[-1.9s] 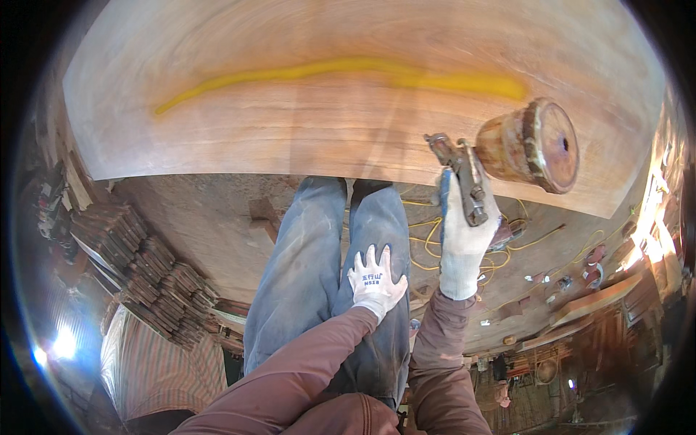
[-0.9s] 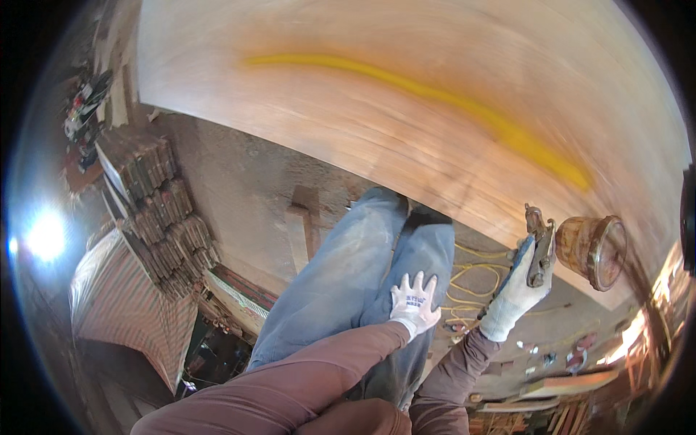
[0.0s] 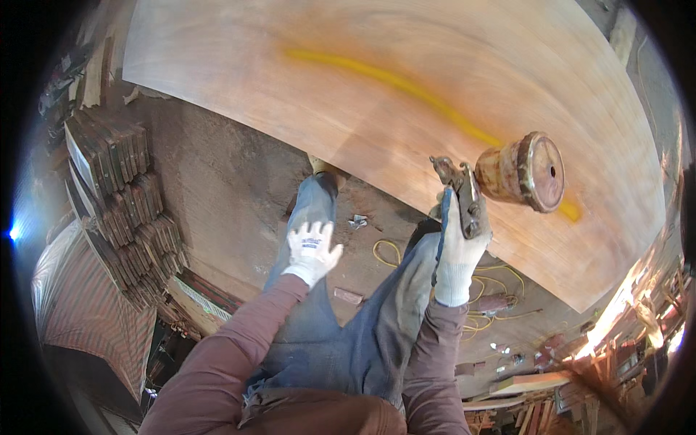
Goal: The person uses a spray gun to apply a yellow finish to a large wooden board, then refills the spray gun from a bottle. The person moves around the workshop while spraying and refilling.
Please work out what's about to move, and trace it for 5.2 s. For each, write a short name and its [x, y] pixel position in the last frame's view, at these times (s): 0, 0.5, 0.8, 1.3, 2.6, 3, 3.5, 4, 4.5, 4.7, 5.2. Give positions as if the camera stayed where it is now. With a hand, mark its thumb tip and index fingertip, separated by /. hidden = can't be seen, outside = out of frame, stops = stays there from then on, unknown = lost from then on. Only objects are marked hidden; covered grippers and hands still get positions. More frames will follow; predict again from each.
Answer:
paint-stained spray gun with cup: [495, 179] [471, 175] [375, 107] [317, 74] [395, 115] [534, 269] [599, 294] [603, 289] [596, 270] [598, 281] [591, 268]
tan air hose: hidden hidden hidden hidden [276, 238] [415, 322] [489, 333] [536, 335] [542, 324] [540, 324] [549, 320]
left hand: [340, 250]/[330, 225] [293, 239]/[290, 219] [292, 239]/[289, 222] [290, 239]/[288, 221] [290, 228]/[288, 210] [322, 234]/[313, 216] [432, 304]/[424, 273] [443, 298]/[440, 272] [451, 293]/[449, 269] [454, 295]/[451, 272] [453, 298]/[450, 276]
right hand: [454, 196]/[463, 180] [421, 173]/[437, 164] [327, 126]/[342, 115] [278, 102]/[296, 87] [335, 131]/[359, 118] [502, 263]/[520, 250] [582, 294]/[588, 283] [589, 281]/[593, 275] [581, 271]/[586, 261] [584, 278]/[589, 270] [577, 271]/[582, 259]

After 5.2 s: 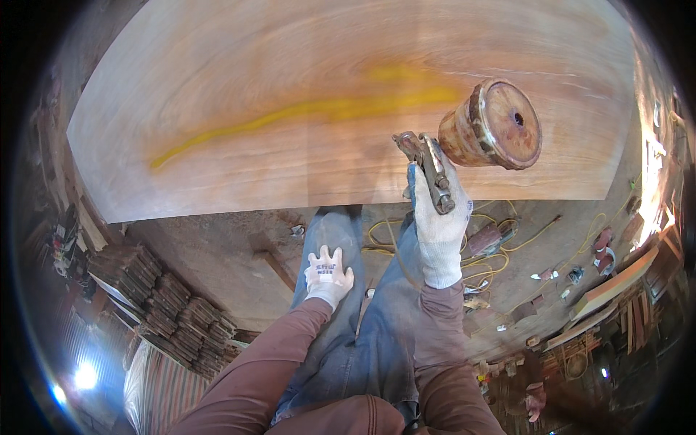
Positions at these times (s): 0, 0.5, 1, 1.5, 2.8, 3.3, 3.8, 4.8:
paint-stained spray gun with cup: [459, 148] [533, 162] [503, 137] [540, 149] [573, 161] [571, 144] [610, 155] [606, 134]
tan air hose: [402, 269] [415, 266] [426, 257] [444, 253] [471, 249] [489, 244] [509, 239] [553, 235]
left hand: [348, 271]/[337, 251] [350, 273]/[339, 253] [356, 274]/[343, 254] [357, 276]/[344, 254] [366, 275]/[350, 254] [369, 274]/[353, 255] [396, 274]/[375, 255] [539, 274]/[527, 251]
right hand: [417, 173]/[430, 148] [492, 170]/[503, 154] [464, 162]/[475, 137] [500, 162]/[510, 144] [543, 169]/[547, 157] [547, 157]/[547, 141] [582, 160]/[581, 150] [585, 154]/[585, 137]

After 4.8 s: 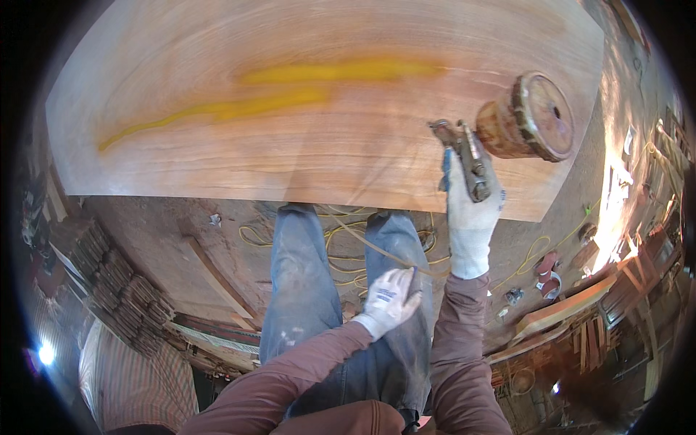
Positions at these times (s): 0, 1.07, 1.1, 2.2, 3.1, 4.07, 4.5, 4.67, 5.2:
paint-stained spray gun with cup: [495, 133] [544, 158] [539, 155] [573, 157] [558, 157] [572, 163] [595, 180] [583, 170] [595, 180]
tan air hose: [386, 253] [433, 260] [435, 260] [458, 251] [476, 260] [494, 259] [499, 256] [505, 255] [506, 258]
left hand: [417, 295]/[406, 268] [434, 302]/[426, 276] [434, 301]/[427, 275] [441, 294]/[435, 272] [455, 287]/[449, 267] stops
right hand: [451, 157]/[459, 137] [511, 171]/[515, 155] [506, 171]/[511, 153] [546, 166]/[544, 156] [532, 176]/[534, 156] [552, 178]/[548, 169] [571, 182]/[572, 171] [560, 180]/[560, 169] [575, 184]/[574, 175]

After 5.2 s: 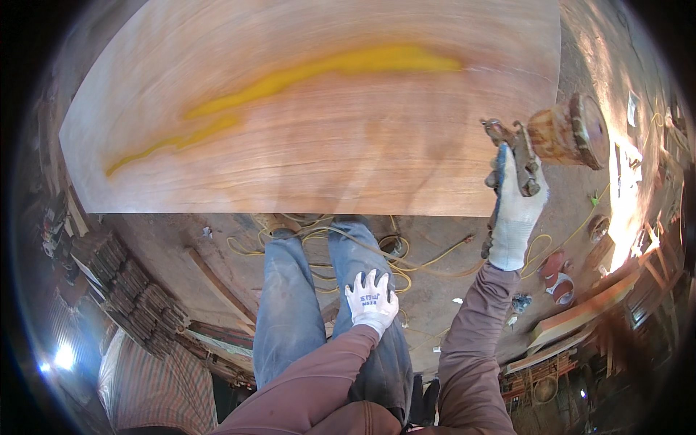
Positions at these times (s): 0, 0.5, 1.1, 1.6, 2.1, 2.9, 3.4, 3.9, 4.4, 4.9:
paint-stained spray gun with cup: [544, 141] [522, 145] [588, 160] [559, 139] [533, 137] [602, 162] [610, 143] [593, 132] [616, 150] [601, 139]
tan air hose: [402, 261] [407, 262] [435, 254] [436, 255] [422, 262] [491, 252] [541, 227] [549, 220] [540, 221] [552, 217]
left hand: [392, 295]/[384, 276] [391, 295]/[384, 277] [390, 295]/[384, 276] [390, 295]/[384, 275] [386, 299]/[380, 280] [438, 129]/[393, 138] [436, 123]/[378, 148] stops
right hand: [507, 153]/[510, 140] [491, 167]/[494, 150] [558, 157]/[557, 152] [531, 150]/[529, 142] [497, 161]/[506, 136] [572, 166]/[580, 149] [588, 149]/[592, 134] [574, 147]/[574, 129] [596, 151]/[599, 142] [582, 149]/[584, 134]

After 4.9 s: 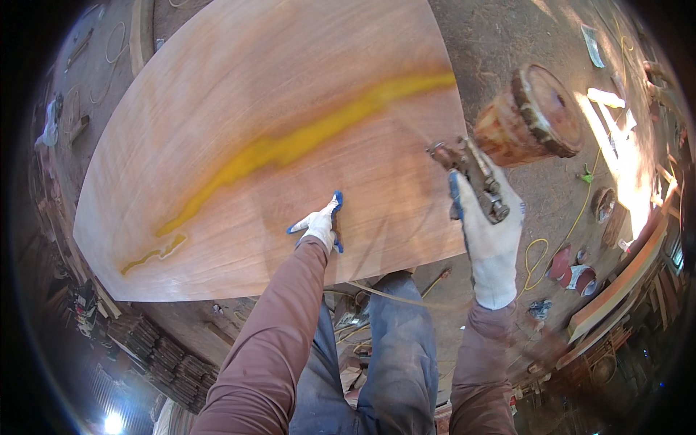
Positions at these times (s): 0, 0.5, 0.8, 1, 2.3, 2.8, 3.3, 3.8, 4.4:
paint-stained spray gun with cup: [498, 141] [542, 145] [483, 148] [500, 141] [550, 138] [544, 138] [525, 146] [355, 192] [314, 223]
tan air hose: [407, 301] [417, 300] [404, 302] [408, 298] [425, 291] [422, 290] [408, 297] [332, 322] [319, 352]
left hand: [336, 188]/[297, 230] [336, 189]/[295, 233] [336, 190]/[295, 232] [335, 190]/[295, 230] [333, 190]/[296, 231] [337, 190]/[295, 233] [344, 191]/[296, 233] [347, 192]/[296, 228] [276, 332]/[275, 329]
right hand: [459, 179]/[465, 149] [495, 169]/[504, 143] [445, 187]/[452, 155] [461, 173]/[468, 145] [509, 151]/[512, 138] [503, 154]/[508, 141] [484, 161]/[487, 146] [330, 232]/[336, 204] [297, 248]/[304, 233]

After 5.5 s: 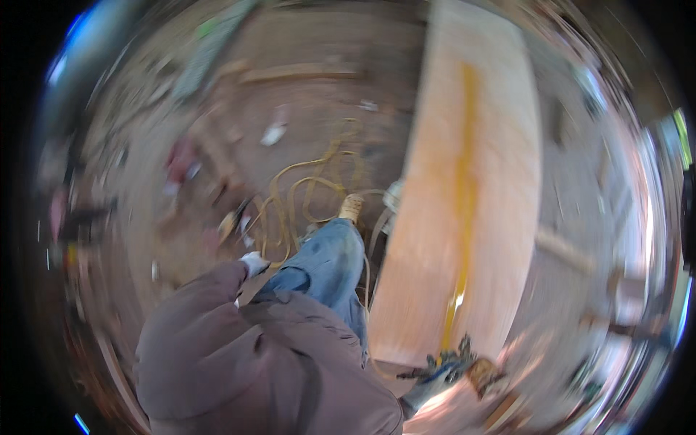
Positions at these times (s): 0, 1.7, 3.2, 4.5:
paint-stained spray gun with cup: [465, 368] [161, 146] [118, 352] [109, 371]
tan air hose: [369, 261] [296, 282] hidden [95, 330]
left hand: [269, 259]/[261, 261] [279, 259]/[285, 251] [124, 352]/[124, 349] [109, 370]/[108, 369]
right hand: [458, 362]/[463, 353] [176, 147]/[171, 151] [118, 353]/[116, 350] [87, 312]/[88, 310]

